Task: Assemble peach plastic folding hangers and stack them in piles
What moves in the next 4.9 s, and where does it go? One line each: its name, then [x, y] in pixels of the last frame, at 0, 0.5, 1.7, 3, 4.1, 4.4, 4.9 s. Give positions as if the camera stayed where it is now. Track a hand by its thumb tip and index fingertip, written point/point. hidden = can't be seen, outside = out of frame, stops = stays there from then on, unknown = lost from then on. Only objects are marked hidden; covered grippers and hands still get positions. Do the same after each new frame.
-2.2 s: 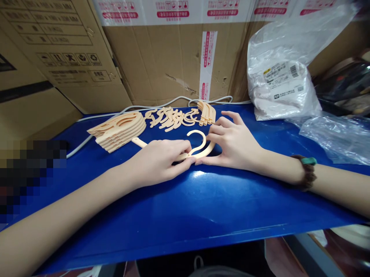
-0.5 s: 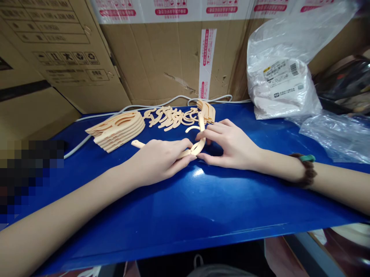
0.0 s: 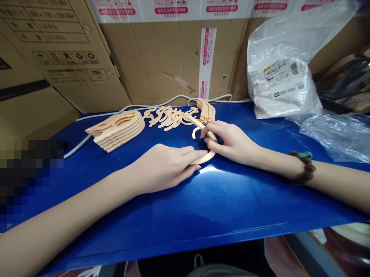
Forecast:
left hand: [198, 166]/[206, 155] [190, 153]/[189, 153] [172, 127]/[172, 121] [163, 118]/[162, 117] [167, 120]/[165, 118] [170, 123]/[167, 119] [171, 117]/[166, 112]
right hand: [208, 141]/[203, 141] [220, 135]/[205, 134] [210, 134]/[204, 137] stops

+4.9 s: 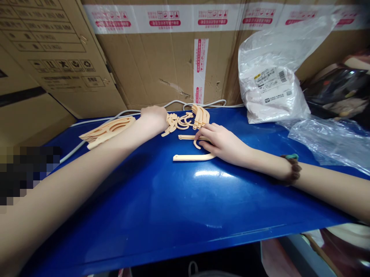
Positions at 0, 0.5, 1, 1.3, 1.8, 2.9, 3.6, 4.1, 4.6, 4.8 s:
peach plastic folding hanger body: [204, 151] [204, 151] [205, 149] [205, 149] [205, 149] [194, 150] [195, 151] [196, 151] [203, 140] [206, 138]
small peach plastic hook piece: hidden hidden hidden hidden hidden [168, 150] [172, 154] [172, 141] [168, 138] [167, 147]
left hand: [165, 124]/[161, 118] [164, 120]/[161, 116] [159, 148]/[149, 149] [158, 123]/[159, 125] [155, 122]/[155, 124] [162, 154]/[162, 157] [166, 161]/[166, 160] [166, 148]/[170, 145] [156, 146]/[167, 139] [154, 150]/[164, 149]
right hand: [200, 142]/[197, 143] [203, 141]/[198, 142] [206, 137]/[199, 140] [205, 137]/[198, 140] [204, 137]/[199, 141] [190, 157]/[192, 152] [193, 157]/[191, 154] [193, 157]/[192, 155] [194, 155]/[191, 152] [193, 162]/[193, 158]

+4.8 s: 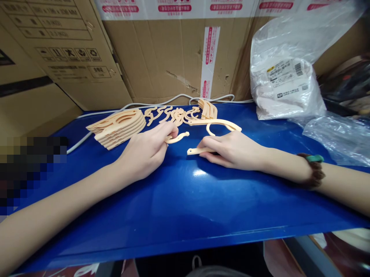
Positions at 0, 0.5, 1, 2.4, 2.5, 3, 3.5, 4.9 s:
peach plastic folding hanger body: [217, 131] [215, 131] [215, 131] [211, 132] [211, 133] [208, 137] [212, 134] [211, 135]
small peach plastic hook piece: [176, 139] [179, 144] [179, 151] [185, 155] [185, 155] [185, 155] [180, 158] [179, 160]
left hand: [162, 142]/[172, 141] [183, 149]/[176, 149] [182, 155]/[181, 152] [190, 158]/[178, 158] [190, 158]/[177, 159] [188, 157]/[174, 159] [187, 159]/[177, 161] [185, 160]/[177, 164]
right hand: [203, 155]/[202, 152] [203, 153]/[202, 148] [202, 155]/[200, 152] [198, 158]/[198, 156] [198, 158]/[197, 156] [196, 160]/[200, 162] [197, 159]/[195, 156] [197, 160]/[194, 157]

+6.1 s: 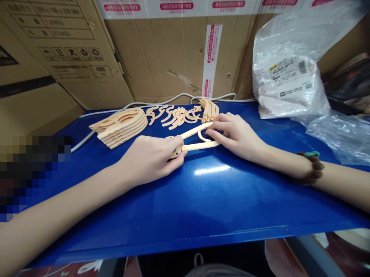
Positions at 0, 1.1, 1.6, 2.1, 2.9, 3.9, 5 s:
peach plastic folding hanger body: [203, 137] [208, 143] [211, 141] [213, 137] [212, 137] [204, 140] [202, 154]
small peach plastic hook piece: [176, 152] [187, 137] [192, 142] [192, 141] [195, 146] [191, 148] [191, 146]
left hand: [184, 153]/[177, 154] [186, 159]/[189, 162] [181, 153]/[189, 157] [178, 148]/[185, 155] [188, 157]/[183, 154] [186, 151]/[184, 151] [187, 150]/[183, 150]
right hand: [208, 132]/[206, 136] [209, 132]/[205, 135] [212, 129]/[206, 128] [211, 131]/[207, 128] [212, 132]/[208, 133] [211, 138]/[205, 139] [207, 158]/[212, 160]

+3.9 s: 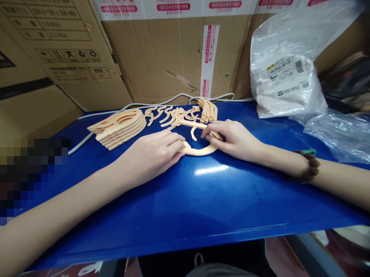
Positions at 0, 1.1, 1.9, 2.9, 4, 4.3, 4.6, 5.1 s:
peach plastic folding hanger body: [202, 141] [200, 155] [196, 158] [198, 161] [175, 155] [174, 154] stops
small peach plastic hook piece: hidden hidden [167, 138] [178, 164] [203, 138] [203, 149] [204, 143] [202, 150]
left hand: [184, 152]/[182, 151] [185, 150]/[181, 151] [165, 143]/[163, 139] [192, 146]/[189, 139] [181, 147]/[185, 142] [174, 143]/[183, 142] [169, 142]/[181, 140] [170, 139]/[178, 139]
right hand: [209, 138]/[203, 140] [204, 158]/[211, 160] [203, 176]/[210, 162] [204, 162]/[189, 141] [209, 139]/[200, 141] [207, 150]/[199, 152] [208, 145]/[201, 146] [204, 154]/[200, 155]

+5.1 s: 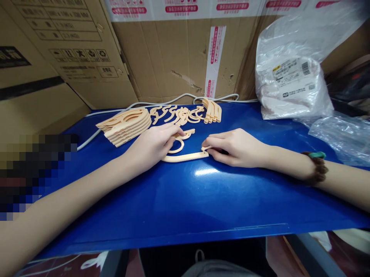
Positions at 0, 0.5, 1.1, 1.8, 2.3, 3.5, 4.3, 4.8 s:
peach plastic folding hanger body: [177, 151] [186, 154] [186, 155] [190, 148] [190, 146] [194, 148] stops
small peach plastic hook piece: [208, 148] [205, 140] [205, 136] [206, 139] [209, 141] [207, 148] stops
left hand: [176, 137]/[184, 137] [198, 158]/[197, 149] [198, 163]/[191, 159] [197, 151]/[188, 154] [196, 148]/[189, 153] [196, 154]/[201, 154] [198, 153]/[197, 158] [198, 154]/[199, 157]
right hand: [210, 152]/[205, 153] [205, 142]/[205, 145] [205, 140]/[213, 145] [206, 139]/[212, 148] [202, 146]/[211, 151] [206, 152]/[215, 151] [205, 151]/[211, 150] [206, 152]/[219, 153]

